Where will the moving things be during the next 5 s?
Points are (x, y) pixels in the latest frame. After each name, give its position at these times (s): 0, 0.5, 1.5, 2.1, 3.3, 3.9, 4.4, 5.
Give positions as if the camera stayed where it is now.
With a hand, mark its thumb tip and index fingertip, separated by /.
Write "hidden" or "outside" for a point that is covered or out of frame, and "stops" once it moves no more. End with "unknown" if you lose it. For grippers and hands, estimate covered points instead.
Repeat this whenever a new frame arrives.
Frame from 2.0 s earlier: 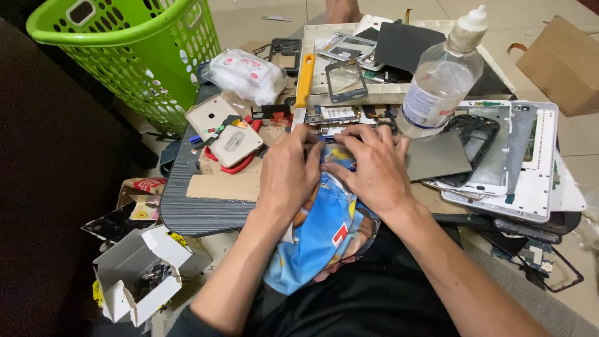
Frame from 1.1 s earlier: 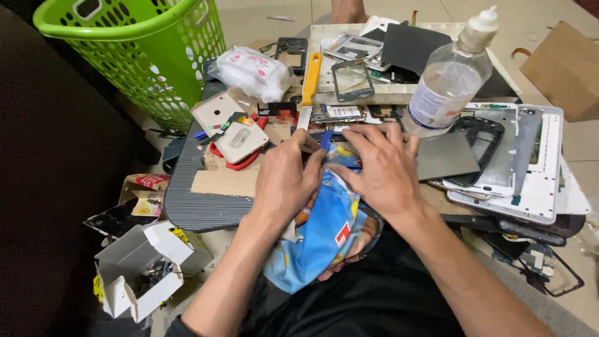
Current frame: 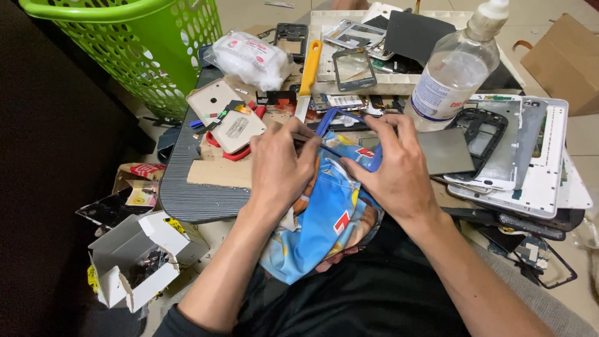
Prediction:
thin metal tool: (302, 138) (305, 140) (313, 145) (305, 140) (300, 136) (299, 133) (298, 129) (303, 123)
left hand: (317, 140)/(314, 138) (321, 142)/(317, 140) (327, 150)/(323, 146) (315, 142)/(311, 140) (309, 138)/(305, 137) (310, 132)/(306, 129) (308, 130)/(305, 128) (314, 124)/(311, 122)

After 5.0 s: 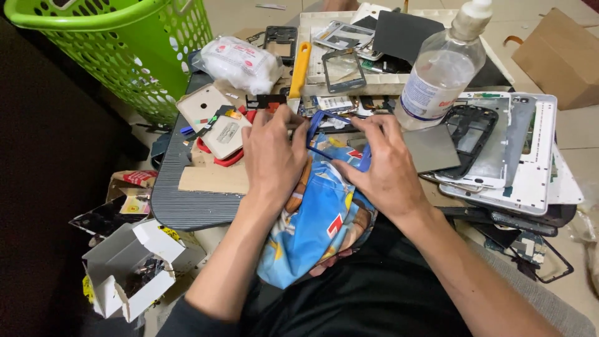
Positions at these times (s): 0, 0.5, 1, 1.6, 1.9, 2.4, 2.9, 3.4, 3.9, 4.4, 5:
thin metal tool: (293, 126) (290, 134) (293, 130) (300, 138) (304, 141) (306, 143) (289, 135) (291, 139) (292, 130) (287, 139) (289, 135)
left hand: (305, 127)/(301, 125) (301, 136)/(298, 133) (302, 131)/(298, 131) (321, 139)/(319, 138) (325, 143)/(322, 140) (328, 144)/(323, 141) (302, 136)/(297, 133) (304, 142)/(299, 139) (303, 135)/(300, 133) (301, 141)/(297, 140) (305, 136)/(304, 135)
right hand: (337, 161)/(353, 119) (339, 159)/(355, 117) (338, 159)/(356, 118) (335, 153)/(343, 137) (341, 148)/(343, 144) (340, 150)/(341, 143) (332, 151)/(355, 115) (333, 153)/(352, 116) (333, 157)/(350, 119) (336, 155)/(353, 119) (338, 156)/(352, 119)

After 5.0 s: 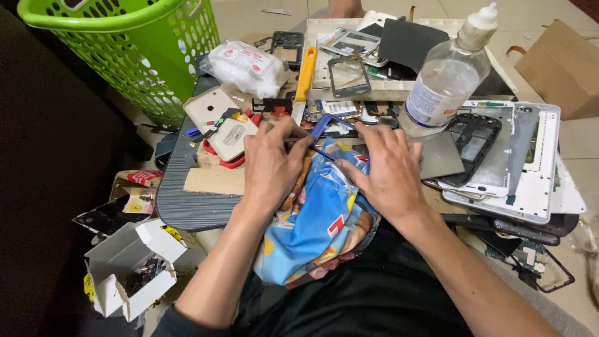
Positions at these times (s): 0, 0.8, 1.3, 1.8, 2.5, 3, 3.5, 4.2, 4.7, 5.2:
thin metal tool: (295, 139) (295, 137) (302, 125) (302, 129) (296, 129) (303, 140) (290, 137) (296, 144) stops
left hand: (310, 140)/(309, 139) (309, 137)/(306, 137) (317, 126)/(313, 125) (315, 130)/(312, 130) (313, 131)/(310, 128) (329, 144)/(324, 145) (302, 137)/(301, 134) (308, 148)/(303, 147) (313, 149)/(309, 147) (308, 150)/(307, 147)
right hand: (342, 161)/(356, 125) (341, 160)/(356, 123) (339, 160)/(355, 125) (338, 159)/(354, 124) (335, 156)/(361, 113) (345, 151)/(349, 151) (337, 156)/(359, 122) (337, 156)/(356, 122) stops

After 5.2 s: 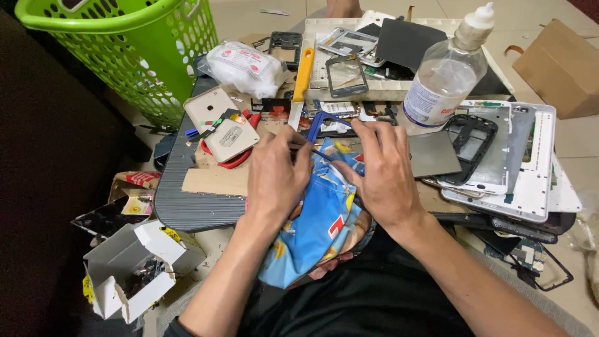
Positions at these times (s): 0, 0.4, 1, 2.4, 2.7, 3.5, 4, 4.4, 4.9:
thin metal tool: (297, 146) (299, 150) (304, 153) (307, 159) (305, 158) (297, 152) (294, 152) (306, 158) (312, 165)
left hand: (306, 151)/(304, 148) (313, 153)/(309, 151) (317, 156)/(313, 152) (317, 159)/(318, 156) (319, 159)/(317, 156) (318, 153)/(314, 151) (312, 152)/(308, 149) (317, 159)/(314, 157) (323, 164)/(321, 162)
right hand: (336, 157)/(351, 122) (336, 159)/(350, 123) (336, 158)/(352, 122) (360, 136)/(354, 129) (359, 136)/(356, 125) (333, 155)/(334, 154) (346, 148)/(352, 126) (346, 151)/(352, 126) (359, 151)/(348, 126)

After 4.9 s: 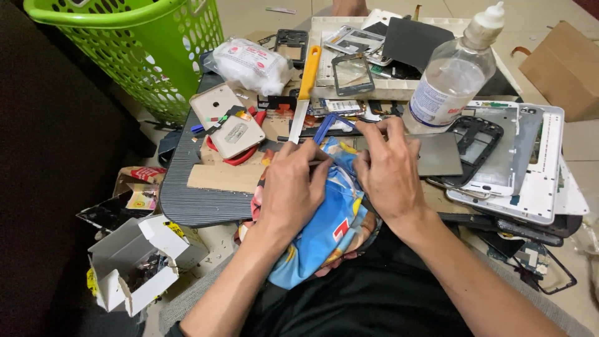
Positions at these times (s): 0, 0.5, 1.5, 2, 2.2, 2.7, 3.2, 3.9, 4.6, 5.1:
thin metal tool: (316, 163) (315, 162) (318, 159) (323, 163) (320, 159) (327, 164) (333, 171) (333, 170) (295, 141) (299, 142)
left hand: (328, 162)/(326, 160) (327, 163)/(323, 160) (329, 161)/(326, 158) (336, 165)/(333, 161) (329, 160)/(327, 156) (337, 166)/(335, 164) (345, 175)/(343, 172) (345, 173)/(342, 168) (313, 139)/(308, 137) (311, 145)/(307, 144)
right hand: (364, 149)/(354, 124) (363, 143)/(354, 122) (357, 127)/(367, 138) (358, 126)/(361, 133) (357, 126)/(360, 134) (357, 126)/(361, 136) (359, 128)/(360, 137) (359, 126)/(362, 135) (359, 121)/(362, 123) (345, 134)/(345, 128)

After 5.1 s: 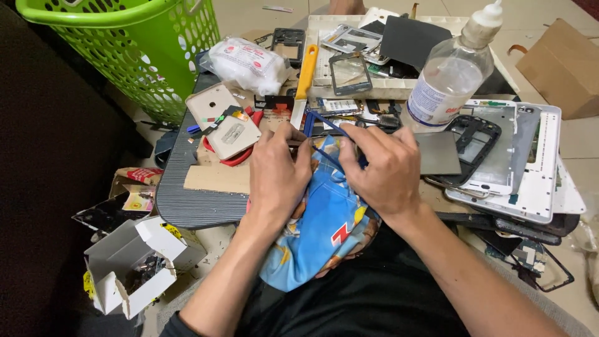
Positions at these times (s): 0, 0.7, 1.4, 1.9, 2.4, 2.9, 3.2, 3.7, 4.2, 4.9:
blue plastic phone frame: (337, 146) (336, 145) (336, 146) (337, 144) (335, 147) (335, 150) (335, 147) (335, 146) (345, 129) (343, 130)
thin metal tool: (296, 143) (309, 150) (311, 153) (305, 148) (316, 160) (332, 170) (322, 168) (325, 168) (322, 165) (331, 160)
left hand: (308, 146)/(304, 145) (322, 153)/(318, 151) (325, 157)/(320, 154) (317, 151)/(312, 148) (327, 161)/(324, 157) (339, 170)/(337, 165) (335, 169)/(331, 165) (339, 169)/(335, 166) (337, 162)/(335, 161) (344, 162)/(343, 160)
right hand: (342, 135)/(342, 130) (348, 138)/(342, 135) (347, 137)/(342, 136) (355, 150)/(354, 128) (352, 162)/(360, 159) (349, 163)/(359, 161) (351, 162)/(360, 160) (350, 161)/(359, 158) (362, 149)/(368, 150) (361, 150)/(366, 153)

